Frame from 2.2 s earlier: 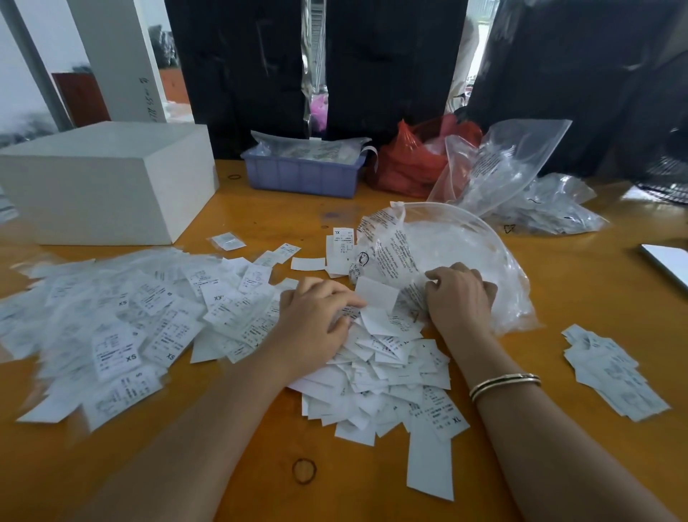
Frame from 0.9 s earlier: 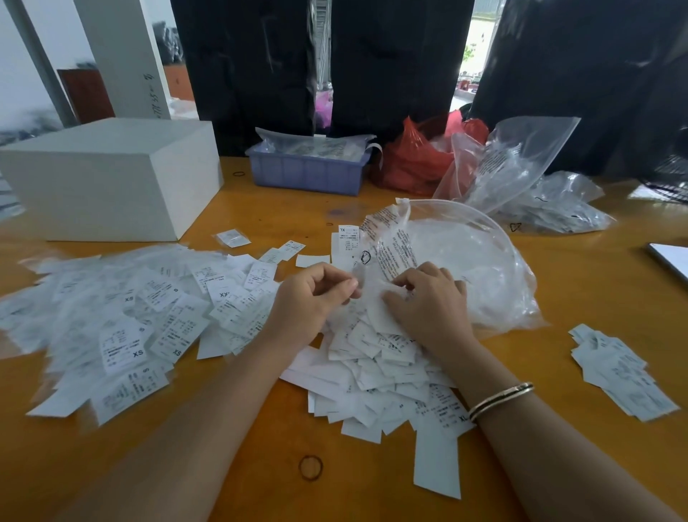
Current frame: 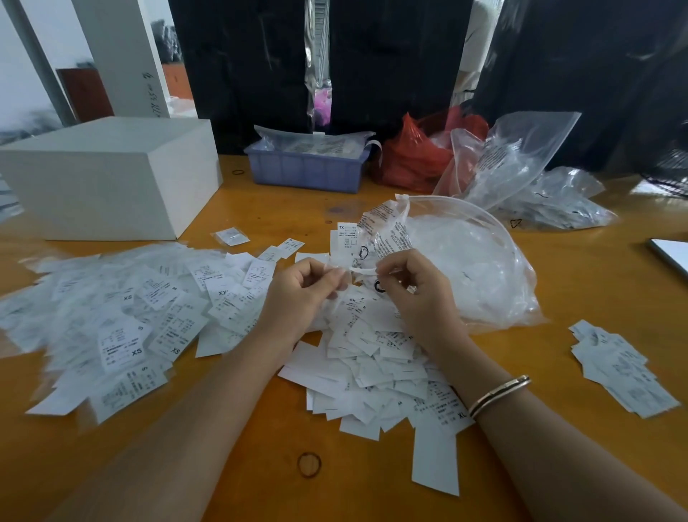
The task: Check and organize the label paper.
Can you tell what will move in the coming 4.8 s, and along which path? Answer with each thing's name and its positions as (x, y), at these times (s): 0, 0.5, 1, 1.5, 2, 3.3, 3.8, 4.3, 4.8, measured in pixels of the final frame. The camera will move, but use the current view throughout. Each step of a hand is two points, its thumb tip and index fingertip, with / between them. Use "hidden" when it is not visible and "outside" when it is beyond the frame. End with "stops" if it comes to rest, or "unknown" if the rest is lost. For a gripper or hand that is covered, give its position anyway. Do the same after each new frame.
small clear plastic sleeve: (357, 288) (326, 289) (342, 293) (324, 281) (315, 271) (333, 291) (330, 286) (340, 293) (338, 296)
white printed label: hidden hidden hidden hidden (349, 307) (382, 255) (373, 264) (359, 288) (340, 296)
left hand: (343, 264)/(341, 277) (328, 261)/(334, 268) (349, 274)/(352, 277) (331, 262)/(334, 255) (318, 255)/(319, 245) (336, 274)/(334, 257) (327, 262)/(329, 249) (339, 275)/(337, 256) (346, 278)/(342, 261)
right hand: (380, 275)/(378, 270) (376, 269)/(395, 303) (399, 285)/(371, 258) (383, 275)/(372, 249) (365, 288)/(346, 300) (392, 258)/(402, 256) (379, 267)/(390, 253) (369, 275)/(370, 267) (361, 285)/(358, 280)

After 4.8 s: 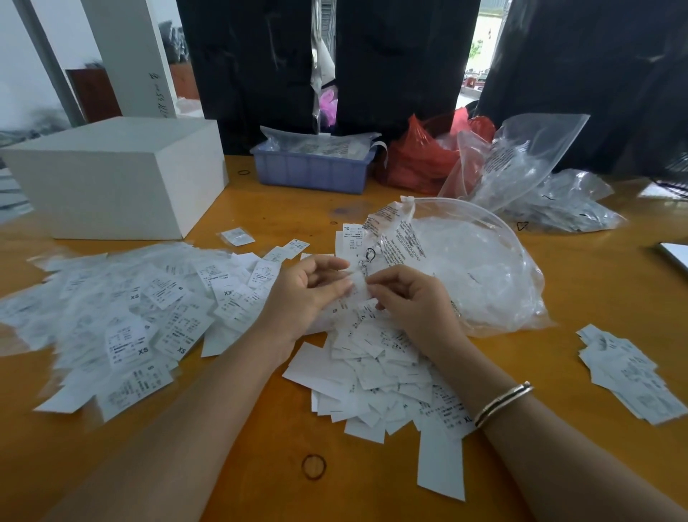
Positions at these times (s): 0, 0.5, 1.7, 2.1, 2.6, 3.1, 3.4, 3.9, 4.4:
small clear plastic sleeve: (344, 297) (293, 300) hidden hidden hidden hidden hidden hidden hidden
white printed label: (346, 297) (293, 303) hidden hidden hidden hidden hidden hidden hidden
small clear plastic sleeve: hidden hidden (463, 263) (373, 293) (338, 283) (331, 282) (331, 279) (341, 283) (355, 294)
white printed label: hidden hidden hidden hidden hidden hidden hidden (381, 281) (378, 296)
left hand: (352, 279)/(348, 262) (304, 269)/(303, 253) (358, 297)/(370, 294) (376, 283)/(376, 273) (326, 268)/(329, 257) (328, 257)/(337, 257) (320, 260)/(328, 256) (335, 258)/(338, 255) (361, 281)/(356, 264)
right hand: (367, 287)/(365, 281) (453, 265)/(446, 247) (460, 249)/(453, 235) (378, 270)/(376, 254) (363, 313)/(352, 290) (366, 288)/(362, 293) (358, 310)/(350, 292) (385, 276)/(379, 239) (370, 275)/(363, 275)

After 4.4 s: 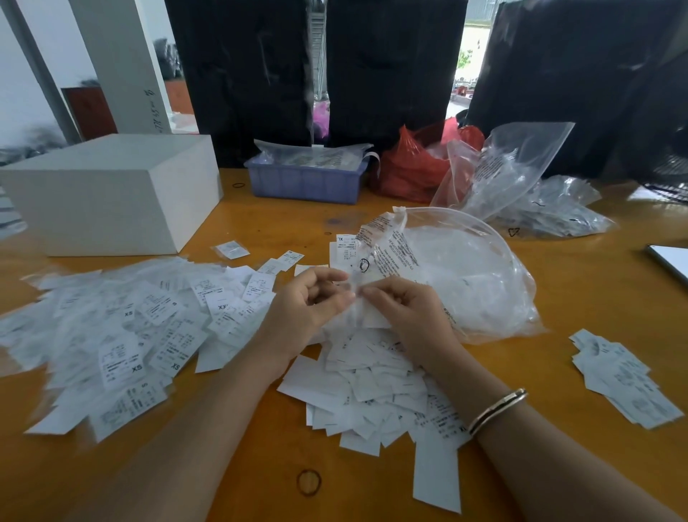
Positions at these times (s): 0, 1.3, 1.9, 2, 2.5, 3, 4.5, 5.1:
small clear plastic sleeve: (348, 306) (343, 308) (342, 316) (342, 316) (346, 316) (343, 317) (340, 316) (328, 330)
white printed label: (371, 307) (380, 271) (365, 275) (364, 276) (372, 272) (368, 284) (357, 294) (326, 339)
left hand: (353, 292)/(348, 275) (345, 290)/(344, 284) (363, 299)/(360, 291) (364, 297)/(359, 293) (364, 297)/(359, 294) (358, 291)/(359, 290) (352, 286)/(354, 284) (346, 284)/(348, 288)
right hand: (363, 286)/(355, 287) (379, 277)/(384, 250) (364, 277)/(369, 294) (361, 279)/(367, 293) (359, 283)/(359, 290) (370, 289)/(375, 302) (374, 278)/(377, 258) (380, 274)/(369, 267)

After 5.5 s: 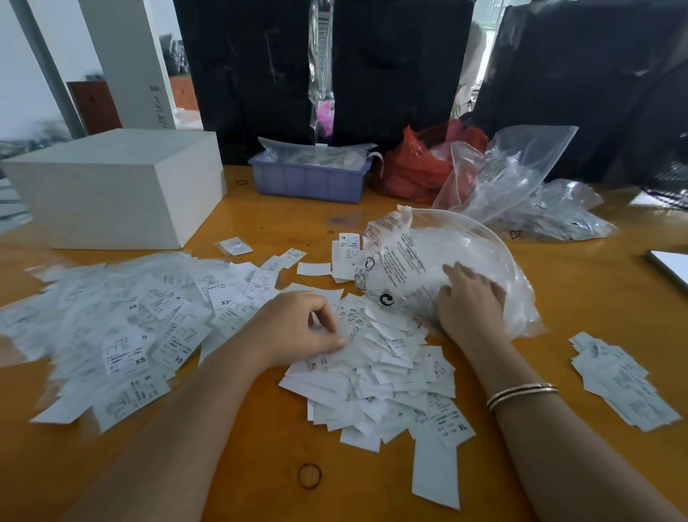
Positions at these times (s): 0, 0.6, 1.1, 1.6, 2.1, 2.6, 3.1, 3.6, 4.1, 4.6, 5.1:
small clear plastic sleeve: (328, 339) (288, 312) hidden hidden hidden hidden hidden hidden hidden hidden hidden
white printed label: (328, 342) (286, 317) hidden hidden hidden hidden hidden hidden hidden hidden hidden
small clear plastic sleeve: hidden (440, 285) (357, 289) (359, 297) (332, 296) (347, 305) (346, 305) (347, 308) (340, 304) (289, 307) hidden
white printed label: hidden hidden hidden hidden (371, 317) (388, 273) (377, 276) (363, 298) (344, 304) (289, 309) hidden
left hand: (350, 338)/(336, 331) (308, 279)/(308, 273) (342, 289)/(352, 265) (344, 284)/(353, 287) (326, 272)/(332, 276) (356, 297)/(353, 291) (355, 288)/(347, 284) (355, 294)/(357, 287) (337, 278)/(340, 275) (293, 262)/(289, 259) (322, 295)/(330, 286)
right hand: (451, 283)/(447, 261) (437, 263)/(435, 262) (373, 286)/(365, 298) (376, 280)/(369, 294) (376, 297)/(382, 314) (390, 277)/(400, 249) (392, 272)/(388, 259) (378, 289)/(355, 278) (368, 295)/(350, 266) (456, 269)/(444, 253) (444, 281)/(433, 273)

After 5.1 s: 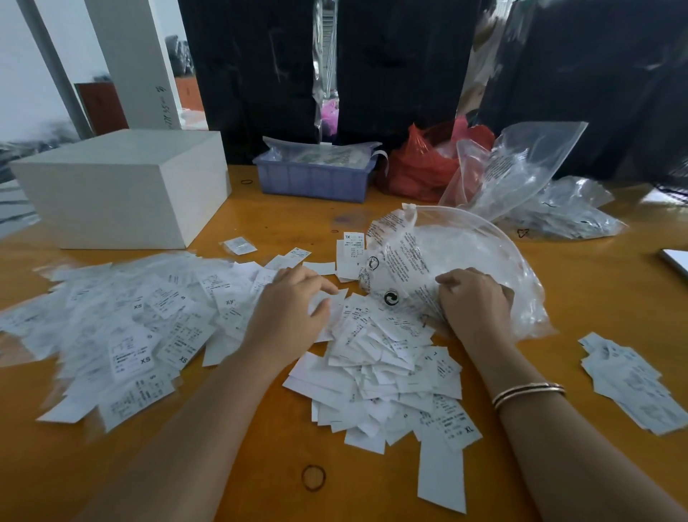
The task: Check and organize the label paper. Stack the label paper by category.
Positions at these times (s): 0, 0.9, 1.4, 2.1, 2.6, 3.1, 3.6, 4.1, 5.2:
small clear plastic sleeve: hidden (439, 298) (421, 281) (336, 288) (339, 283) (330, 282) (327, 283) (344, 300) (348, 304)
white printed label: hidden hidden hidden hidden hidden hidden (366, 320) (394, 280) (367, 284)
left hand: (327, 294)/(334, 286) (358, 315)/(367, 313) (362, 295)/(369, 280) (333, 271)/(336, 263) (332, 266)/(334, 273) (323, 262)/(320, 266) (318, 264)/(327, 258) (358, 282)/(347, 287) (359, 290)/(358, 286)
right hand: (450, 280)/(438, 273) (442, 282)/(441, 284) (430, 259)/(421, 254) (375, 330)/(367, 305) (387, 297)/(380, 299) (379, 300)/(376, 304) (361, 339)/(354, 321) (402, 272)/(402, 269) (378, 282)/(373, 254)

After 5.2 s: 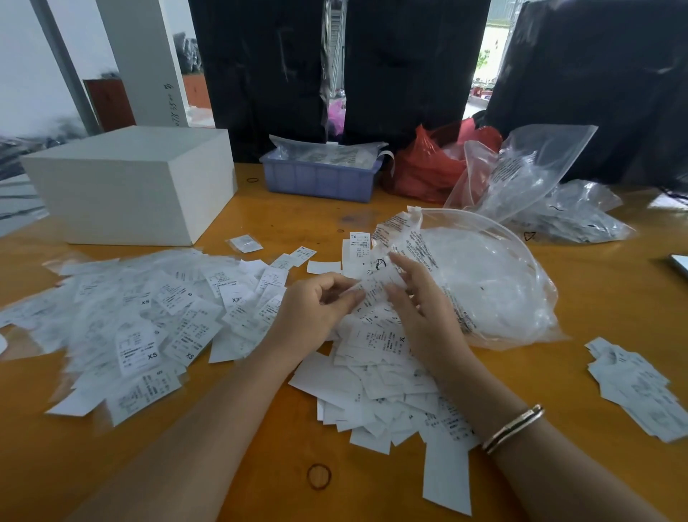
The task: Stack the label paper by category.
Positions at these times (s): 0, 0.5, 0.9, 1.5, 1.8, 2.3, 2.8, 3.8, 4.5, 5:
small clear plastic sleeve: (355, 303) (316, 301) hidden hidden hidden hidden hidden hidden hidden hidden
white printed label: (374, 284) (316, 303) hidden hidden hidden hidden hidden hidden hidden hidden
small clear plastic sleeve: hidden hidden hidden hidden (444, 276) (371, 291) (353, 283) (365, 272) (354, 298) (357, 303)
white printed label: hidden hidden hidden hidden hidden hidden (380, 319) (387, 278) (404, 278) (399, 277)
left hand: (365, 290)/(365, 285) (332, 270)/(332, 273) (317, 281)/(315, 265) (342, 304)/(369, 302) (348, 293)/(370, 287) (367, 283)/(367, 288) (345, 274)/(343, 263) (348, 279)/(351, 277) (364, 294)/(359, 270) (371, 302)/(367, 276)
right hand: (385, 282)/(380, 254) (449, 260)/(439, 237) (459, 292)/(441, 283) (456, 277)/(450, 278) (450, 254)/(447, 251) (383, 282)/(382, 277) (365, 323)/(372, 317) (381, 282)/(377, 287) (401, 271)/(412, 272) (398, 271)/(407, 272)

